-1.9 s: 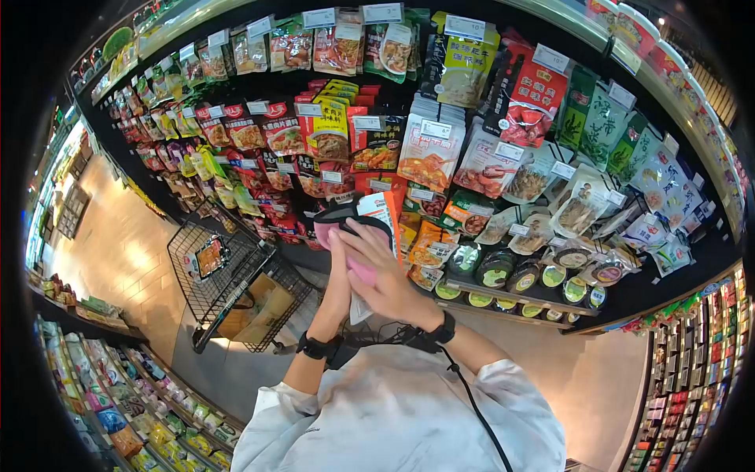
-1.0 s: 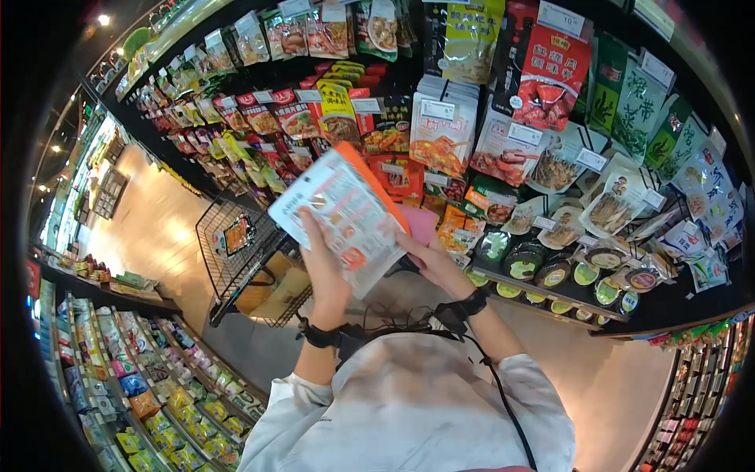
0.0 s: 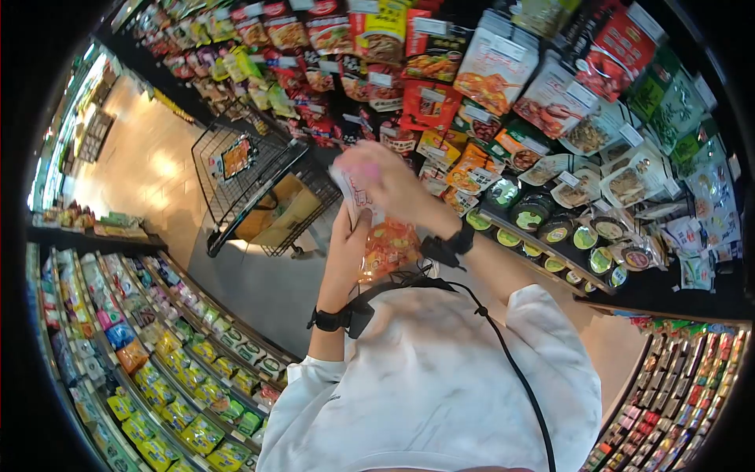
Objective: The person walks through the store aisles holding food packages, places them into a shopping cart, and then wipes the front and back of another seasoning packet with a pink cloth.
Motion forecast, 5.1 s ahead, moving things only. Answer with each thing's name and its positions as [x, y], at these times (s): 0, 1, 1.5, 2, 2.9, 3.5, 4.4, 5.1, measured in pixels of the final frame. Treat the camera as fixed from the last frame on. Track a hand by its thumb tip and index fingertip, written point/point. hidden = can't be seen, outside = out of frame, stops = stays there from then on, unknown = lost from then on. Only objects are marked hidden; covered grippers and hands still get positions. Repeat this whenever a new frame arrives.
pink cloth: [360, 172] [257, 215] [258, 123] [296, 127] [239, 147] [295, 126] [502, 92] [495, 93]
white and orange seasoning packet: [377, 224] [259, 221] [290, 217] [260, 192] [250, 194] [274, 158] stops
left hand: [367, 212]/[364, 190] [207, 240]/[193, 247] [254, 155]/[265, 155] [247, 141]/[244, 142] [196, 175]/[197, 172] [243, 145]/[254, 141] [286, 135]/[293, 135] [274, 158]/[283, 157]
right hand: [361, 170]/[347, 163] [257, 233]/[255, 223] [261, 132]/[259, 118] [278, 137]/[281, 139] [234, 146]/[239, 149] [288, 124]/[298, 122] [502, 92]/[503, 94] [493, 94]/[502, 94]

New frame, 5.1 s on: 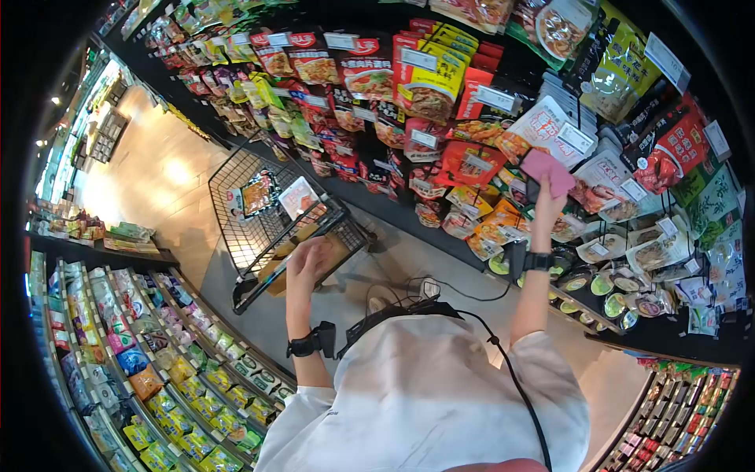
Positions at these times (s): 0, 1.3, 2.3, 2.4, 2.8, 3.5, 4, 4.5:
pink cloth: [546, 172] [263, 295] [253, 269] [287, 238] [288, 267] [284, 226] [292, 229] [264, 286]
white and orange seasoning packet: [544, 133] [313, 225] [292, 247] [304, 238] [283, 215] [332, 250] [309, 226] [312, 218]
left hand: [316, 246]/[324, 241] [287, 286]/[266, 251] [227, 291]/[233, 266] [225, 293]/[232, 268] [229, 284]/[215, 265] [261, 274]/[276, 253] [226, 266]/[246, 246] [240, 258]/[258, 242]
right hand: [546, 175]/[552, 172] [266, 309]/[249, 283] [251, 287]/[249, 256] [275, 259]/[280, 246] [274, 289]/[276, 263] [280, 250]/[281, 239] [281, 251]/[288, 236] [270, 300]/[247, 276]

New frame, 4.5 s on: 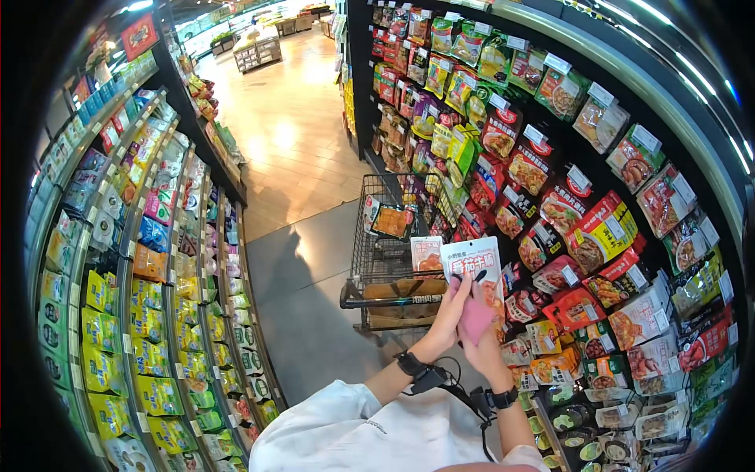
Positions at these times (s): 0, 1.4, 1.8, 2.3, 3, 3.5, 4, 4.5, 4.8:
pink cloth: [474, 312] [478, 291] [479, 248] [537, 313] [633, 362] [633, 337] [626, 353] [604, 327] [514, 330]
white and orange seasoning packet: [475, 281] [434, 287] [443, 223] [426, 254] stops
white and orange seasoning packet: [641, 320] [641, 320] [641, 320] [641, 320] [641, 320] [643, 308] [623, 330] [553, 340] [496, 341]
left hand: [468, 277]/[472, 274] [412, 278]/[419, 274] [372, 283]/[377, 272] [459, 344]/[487, 328] [645, 411]/[670, 403] [612, 352]/[616, 343] [597, 347]/[586, 338] [551, 343]/[552, 321] [501, 346]/[503, 301]
right hand: [464, 325]/[467, 295] [461, 303]/[461, 291] [469, 251]/[464, 250] [543, 316]/[540, 313] [633, 366]/[631, 363] [631, 341]/[628, 340] [630, 355]/[629, 349] [604, 333]/[599, 326] [505, 345]/[511, 314]

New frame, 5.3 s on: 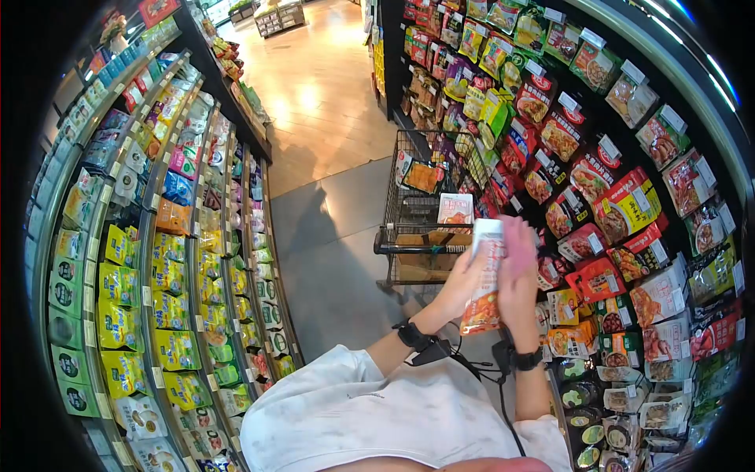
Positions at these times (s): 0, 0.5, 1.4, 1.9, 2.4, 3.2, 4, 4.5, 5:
pink cloth: [517, 247] [508, 248] [511, 231] [514, 247] [525, 267] [490, 286] [599, 325] [657, 324] [655, 316]
white and orange seasoning packet: [485, 277] [469, 247] [480, 268] [467, 237] [484, 257] [439, 266] [439, 219] stops
left hand: [482, 245]/[497, 242] [439, 216]/[459, 213] [479, 246]/[492, 248] [444, 213]/[473, 215] [448, 240]/[436, 227] [440, 265]/[448, 258] [519, 282]/[525, 285] [571, 290]/[570, 290] [581, 298]/[579, 299]
right hand: [506, 259]/[518, 228] [485, 253]/[489, 239] [490, 247]/[500, 222] [502, 250]/[498, 239] [508, 266]/[509, 258] [491, 290]/[488, 292] [601, 329]/[602, 324] [656, 328]/[656, 328] [655, 320]/[655, 319]

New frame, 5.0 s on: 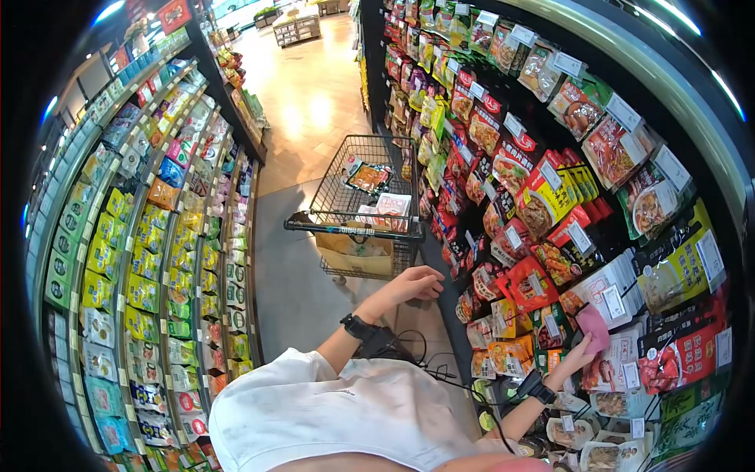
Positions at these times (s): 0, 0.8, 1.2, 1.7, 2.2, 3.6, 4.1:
pink cloth: [592, 328] [588, 325] [587, 316] [529, 339] [467, 281] [503, 287] [487, 273]
white and orange seasoning packet: [602, 297] [595, 300] [591, 298] [505, 309] [482, 282] [470, 269] [475, 272]
left hand: [435, 276]/[443, 280] [443, 278]/[451, 282] [446, 283]/[454, 287] [480, 317]/[491, 296] [464, 301]/[469, 266] [447, 241]/[465, 240] [479, 262]/[493, 256]
right hand: [591, 333]/[594, 333] [586, 328]/[599, 336] [582, 322]/[585, 322] [533, 343]/[542, 332] [460, 301]/[470, 277] [484, 288]/[489, 269] [469, 302]/[483, 278]

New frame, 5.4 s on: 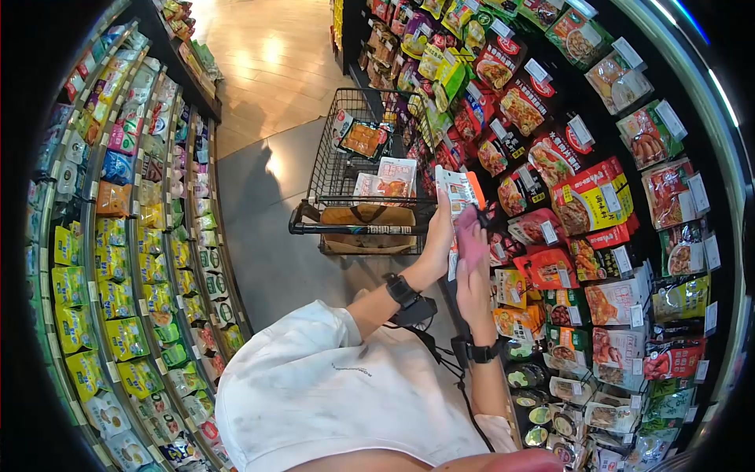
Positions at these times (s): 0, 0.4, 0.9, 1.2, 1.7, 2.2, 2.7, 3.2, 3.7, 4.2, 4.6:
pink cloth: [470, 237] [492, 249] [455, 237] [480, 222] [478, 247] [498, 277] [562, 332] [608, 318] [609, 323] [595, 347] [586, 342]
white and orange seasoning packet: [460, 212] [468, 226] [459, 199] [454, 215] [460, 214] [402, 169] [401, 177] stops
white and orange seasoning packet: [613, 301] [613, 301] [613, 301] [613, 301] [613, 301] [613, 301] [613, 301] [613, 301] [622, 308] [599, 328] [579, 334]
left hand: [441, 196]/[467, 200] [441, 188]/[465, 199] [463, 197]/[466, 197] [441, 205]/[448, 202] [434, 229]/[433, 204] [408, 183]/[407, 177] [475, 241]/[480, 242] [527, 266]/[528, 262] [552, 299]/[551, 295] [586, 344]/[591, 316] [582, 338]/[580, 333]
right hand: [464, 262]/[476, 234] [471, 248]/[476, 236] [441, 261]/[448, 241] [455, 232]/[463, 219] [459, 239]/[467, 230] [502, 274]/[502, 269] [562, 336]/[563, 332] [606, 321]/[607, 319] [606, 325]/[609, 324] [599, 350]/[599, 342] [589, 350]/[587, 337]

